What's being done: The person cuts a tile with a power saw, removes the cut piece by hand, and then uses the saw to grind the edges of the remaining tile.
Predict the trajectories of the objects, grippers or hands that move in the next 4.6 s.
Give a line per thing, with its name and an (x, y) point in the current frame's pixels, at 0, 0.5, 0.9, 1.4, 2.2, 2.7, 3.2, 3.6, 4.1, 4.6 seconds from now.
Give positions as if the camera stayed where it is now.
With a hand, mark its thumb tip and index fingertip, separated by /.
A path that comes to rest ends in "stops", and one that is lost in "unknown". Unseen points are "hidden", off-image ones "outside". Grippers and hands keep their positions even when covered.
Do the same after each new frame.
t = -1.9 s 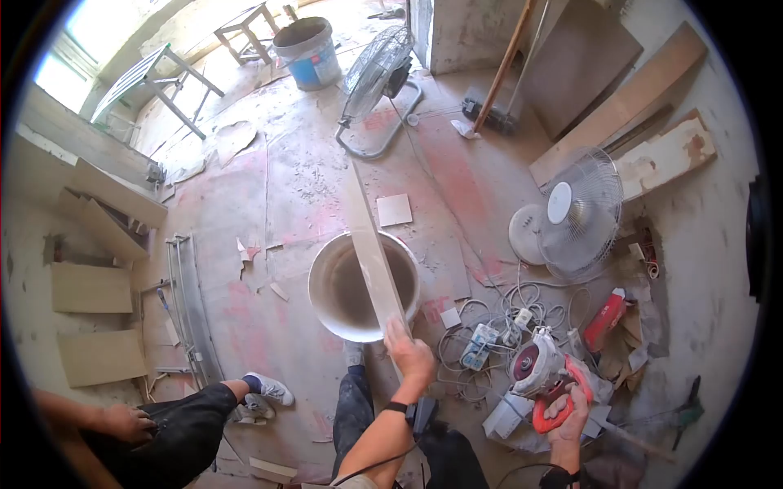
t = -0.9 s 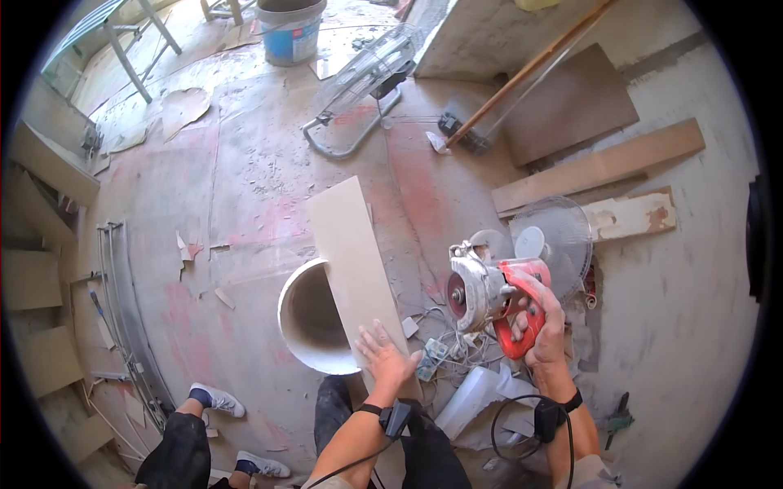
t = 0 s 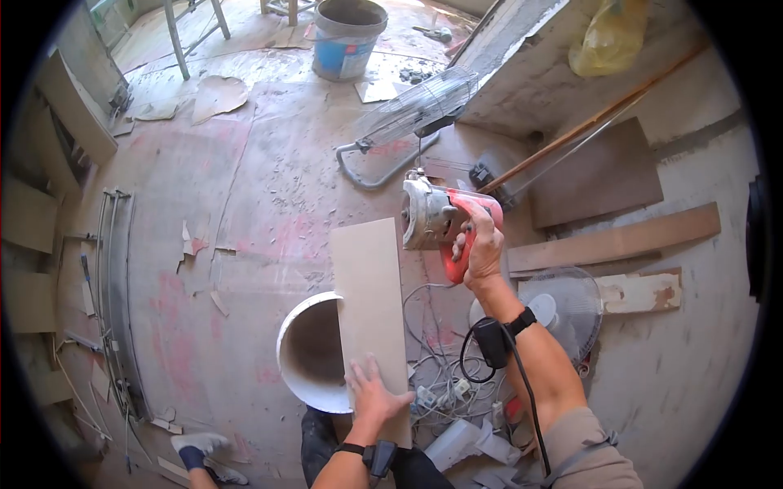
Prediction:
red and silver power saw: (447, 220) (437, 216) (436, 219) (437, 223) (438, 235) (439, 241) (440, 246) (442, 251) (442, 256) (443, 261)
right hand: (479, 205)/(463, 218) (473, 204)/(458, 211) (477, 209)/(467, 226) (478, 219)/(462, 228) (485, 232)/(467, 246) (487, 240)/(468, 255) (486, 248)/(462, 241) (488, 255)/(464, 251) (488, 258)/(465, 251) (491, 262)/(467, 249)

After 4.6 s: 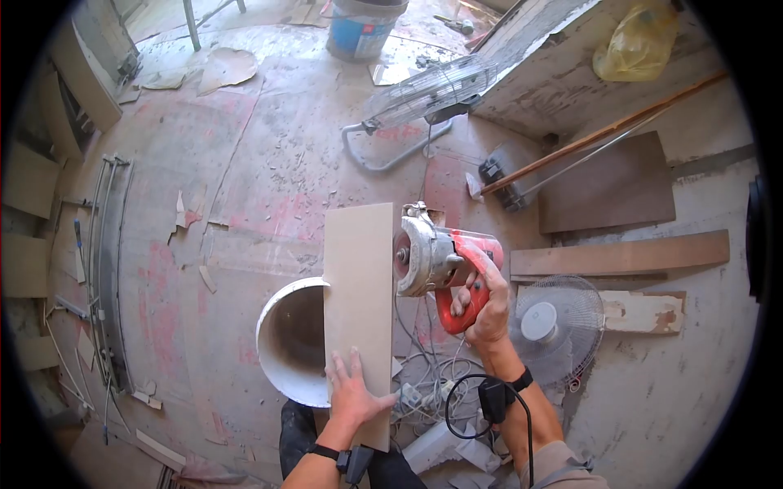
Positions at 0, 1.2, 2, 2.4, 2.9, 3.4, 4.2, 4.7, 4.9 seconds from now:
red and silver power saw: (443, 259) (441, 243) (439, 239) (437, 236) (437, 230) (439, 238) (438, 262) (438, 266) (438, 269)
right hand: (496, 267)/(471, 249) (494, 246)/(471, 257) (487, 236)/(472, 250) (487, 231)/(469, 247) (485, 225)/(466, 238) (490, 236)/(466, 238) (489, 261)/(471, 276) stops

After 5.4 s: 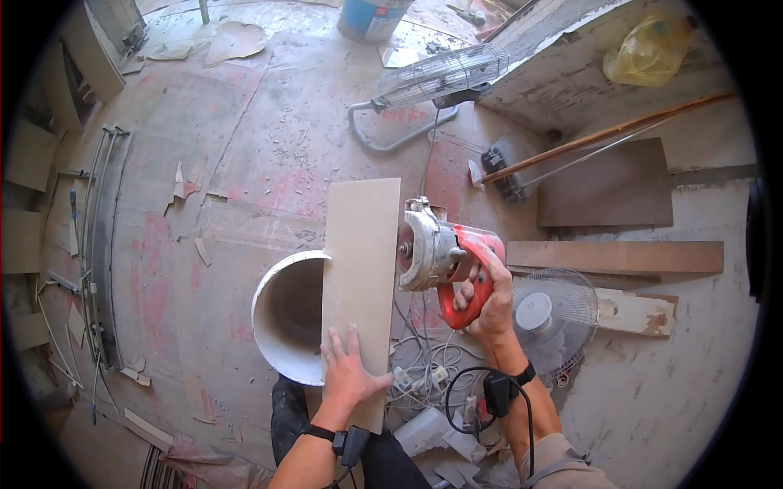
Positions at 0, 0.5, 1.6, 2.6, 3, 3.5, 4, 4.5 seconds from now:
red and silver power saw: (447, 254) (445, 262) (444, 278) (445, 292) (446, 299) (446, 305) (446, 313) (445, 319)
right hand: (497, 258)/(475, 271) (497, 266)/(474, 279) (496, 283)/(473, 290) (495, 298)/(469, 288) (495, 305)/(472, 311) (495, 315)/(468, 298) (492, 323)/(467, 305) (493, 327)/(467, 309)

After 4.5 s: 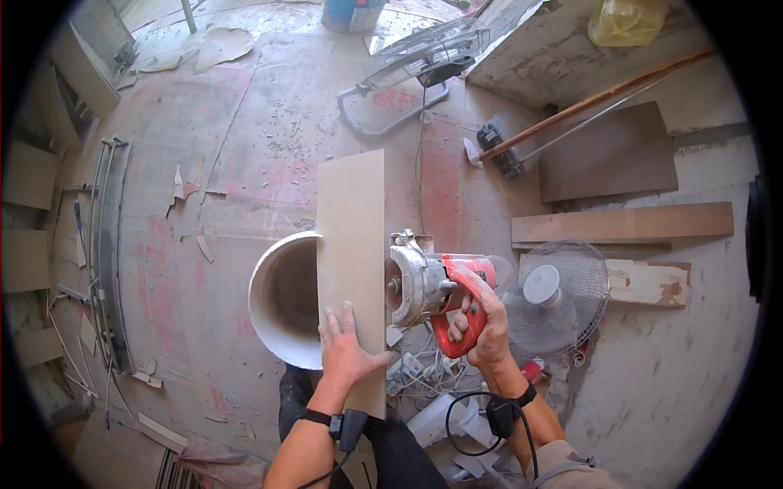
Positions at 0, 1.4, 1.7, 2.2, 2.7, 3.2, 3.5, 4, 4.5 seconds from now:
red and silver power saw: (437, 287) (441, 296) (440, 267) (434, 228) (432, 218) (430, 199) (431, 191) (426, 173) (446, 202)
right hand: (488, 292)/(461, 276) (488, 299)/(462, 281) (490, 273)/(463, 255) (484, 233)/(457, 224) (481, 221)/(457, 207) (479, 200)/(454, 187) (481, 193)/(455, 184) (478, 169)/(458, 183) (500, 199)/(483, 215)

